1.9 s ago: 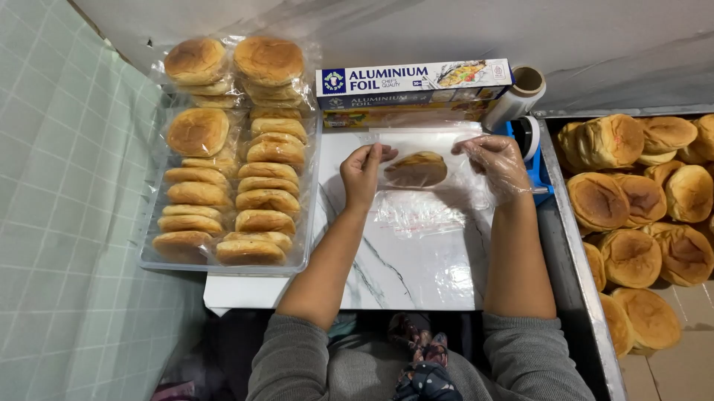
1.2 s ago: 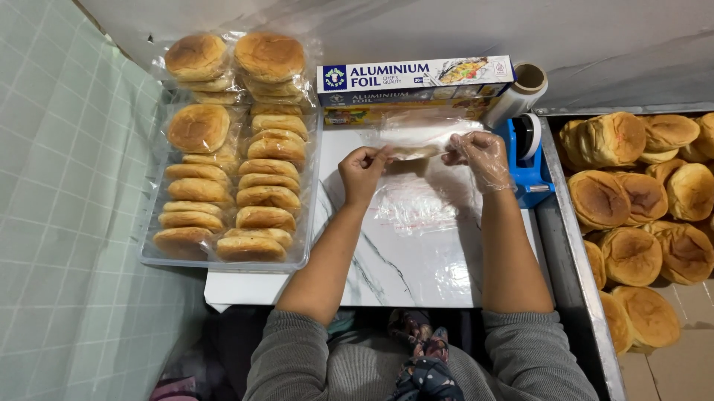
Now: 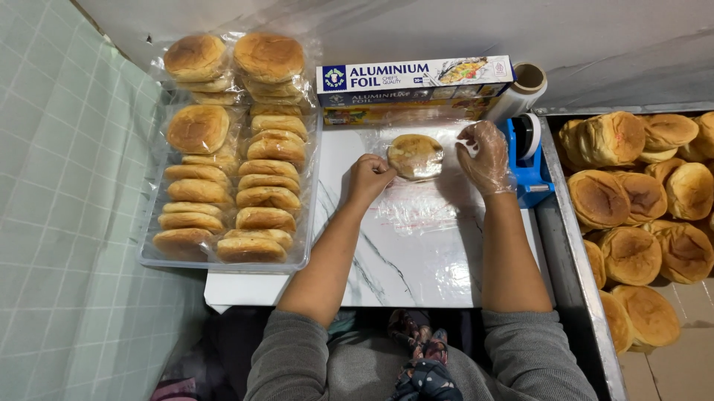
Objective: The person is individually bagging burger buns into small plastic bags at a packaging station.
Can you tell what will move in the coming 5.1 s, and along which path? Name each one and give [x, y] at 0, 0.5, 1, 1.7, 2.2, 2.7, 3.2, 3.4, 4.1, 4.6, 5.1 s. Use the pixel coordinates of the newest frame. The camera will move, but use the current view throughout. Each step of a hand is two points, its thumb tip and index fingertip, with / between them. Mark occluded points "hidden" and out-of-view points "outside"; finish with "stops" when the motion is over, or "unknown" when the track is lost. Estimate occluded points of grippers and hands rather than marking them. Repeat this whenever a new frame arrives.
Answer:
burger bun in a clear bag: [415, 157] [411, 153] [409, 150] [401, 160] [414, 178] [422, 190] [420, 174] [394, 148] [385, 144] [389, 143] [195, 116]
left hand: [392, 174]/[386, 177] [392, 167]/[391, 175] [387, 152]/[387, 163] [411, 162]/[397, 151] [417, 182]/[414, 165] [420, 198]/[424, 177] [417, 189]/[417, 165] [396, 157]/[391, 141] [389, 150]/[382, 138] [377, 144]/[389, 139] [179, 114]/[188, 108]
right hand: [461, 143]/[462, 138] [414, 183]/[416, 159] [422, 160]/[419, 150] [417, 160]/[418, 152] [437, 149]/[441, 141] [431, 159]/[434, 147] [459, 124]/[450, 126] [431, 166]/[430, 158] [429, 169]/[427, 150] [440, 160]/[442, 148] [431, 163]/[438, 154]

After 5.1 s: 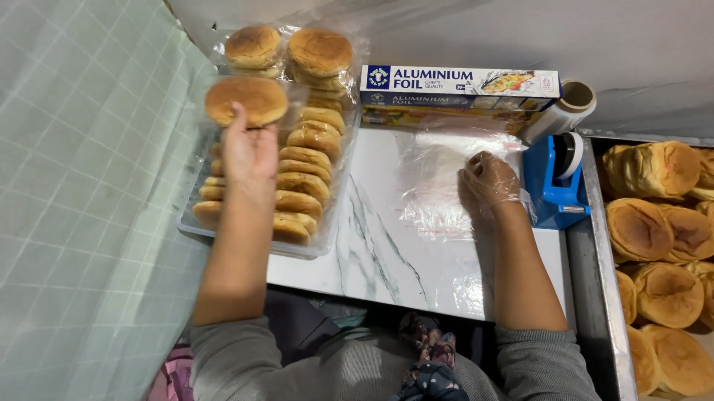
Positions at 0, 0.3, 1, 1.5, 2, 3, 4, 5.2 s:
burger bun in a clear bag: [245, 101] [224, 104] [238, 100] stops
small clear plastic bag: hidden hidden hidden hidden hidden [454, 175] [466, 160] [453, 152]
left hand: [232, 98]/[240, 94] [206, 98]/[201, 106] [209, 86]/[203, 99] [201, 72]/[228, 82] [186, 78]/[223, 95] [463, 211]/[477, 194] [437, 159]/[448, 160] [443, 178]/[454, 153]
right hand: [463, 173]/[472, 166] [462, 172]/[471, 165] [463, 170]/[471, 164] [464, 171]/[471, 164] [476, 166]/[475, 160] [528, 137]/[512, 142] [528, 136]/[516, 142] [441, 174]/[449, 148]

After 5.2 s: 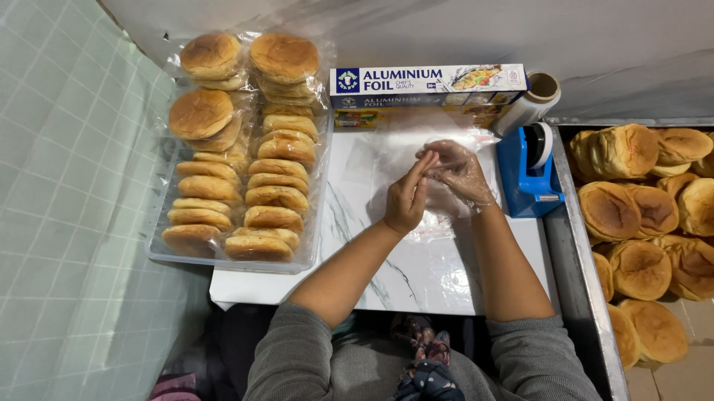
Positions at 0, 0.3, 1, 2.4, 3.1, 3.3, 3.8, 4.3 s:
small clear plastic bag: [430, 150] [429, 154] [430, 153] [425, 150] [425, 162] [430, 163] [438, 150] [434, 165]
left hand: [422, 178]/[431, 152] [413, 171]/[414, 145] [411, 168]/[401, 139] [430, 171]/[433, 158] [437, 179]/[450, 173] [451, 191]/[465, 186] [472, 232]/[481, 202] [388, 148]/[404, 133]
right hand: [420, 174]/[425, 147] [427, 164]/[429, 141] [426, 159]/[438, 133] [429, 162]/[423, 145] [437, 152]/[408, 138] [446, 150]/[422, 128] [475, 138]/[449, 112] [472, 136]/[406, 148]

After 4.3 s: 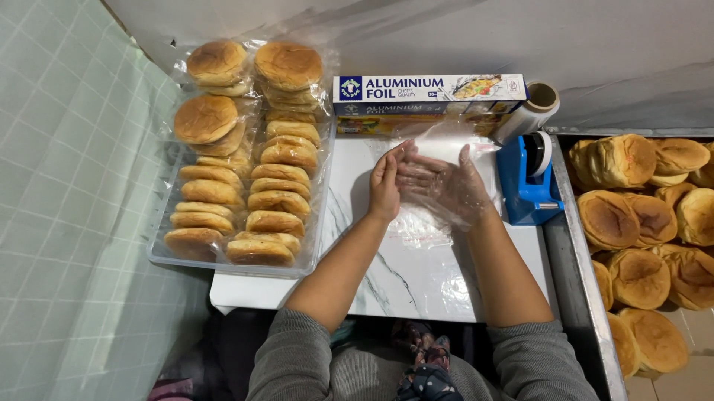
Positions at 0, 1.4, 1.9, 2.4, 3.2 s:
left hand: [390, 156]/[406, 141] [406, 162]/[410, 149] [400, 161]/[408, 146] [395, 159]/[399, 143] [382, 156]/[390, 140]
right hand: [473, 145]/[408, 156] [445, 154]/[410, 148] [433, 167]/[408, 158] [468, 162]/[443, 136] [529, 138]/[505, 122]

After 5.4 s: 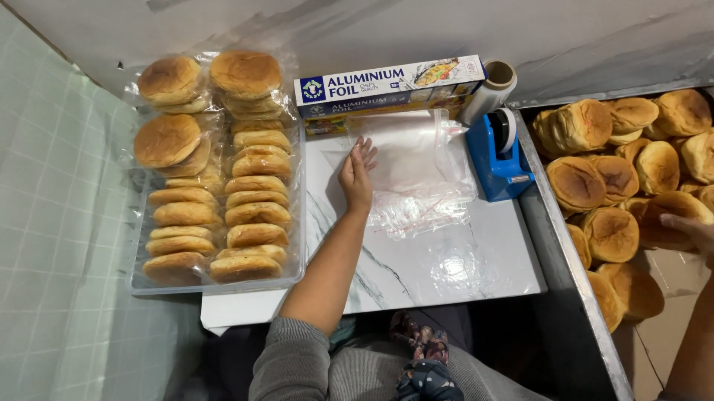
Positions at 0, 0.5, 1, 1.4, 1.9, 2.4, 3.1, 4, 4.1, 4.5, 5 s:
burger bun with creased top: hidden [563, 121] [435, 151] [419, 149] [407, 161] [395, 160] [373, 146] [392, 152] [402, 157] [409, 176] [408, 177]
small clear plastic bag: [404, 151] [403, 154] [411, 159] [414, 159] [411, 164] [412, 157] [395, 136] [404, 137] [410, 141] [410, 169] [408, 170]
left hand: [351, 152]/[360, 137] [353, 153]/[361, 139] [368, 150]/[373, 141] [392, 155]/[389, 145] [396, 157]/[392, 152] [408, 176]/[394, 156] [375, 153]/[368, 145] [391, 163]/[384, 144] [372, 155]/[385, 141] [395, 159]/[395, 150] [373, 144]/[388, 145]

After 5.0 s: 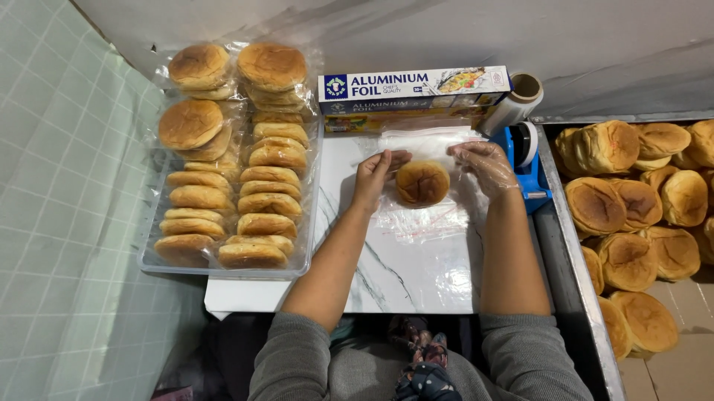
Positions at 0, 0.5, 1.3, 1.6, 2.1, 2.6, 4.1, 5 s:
burger bun with creased top: [422, 183] [421, 171] [408, 160] [410, 158] [415, 160] [410, 153] [394, 139] [392, 145]
small clear plastic bag: [422, 176] [421, 167] [410, 156] [412, 158] [417, 159] [410, 153] [393, 136] [392, 145]
left hand: [389, 147]/[404, 149] [386, 144]/[392, 145] [381, 149]/[382, 162] [383, 162]/[380, 174] [388, 168]/[385, 174] [386, 156]/[384, 166] [393, 147]/[390, 138] [393, 144]/[390, 138]
right hand: [453, 151]/[453, 147] [465, 144]/[463, 146] [445, 141]/[449, 152] [446, 156]/[448, 165] [458, 145]/[468, 151] [408, 171]/[411, 159] [428, 147]/[432, 141] [423, 152]/[431, 152]

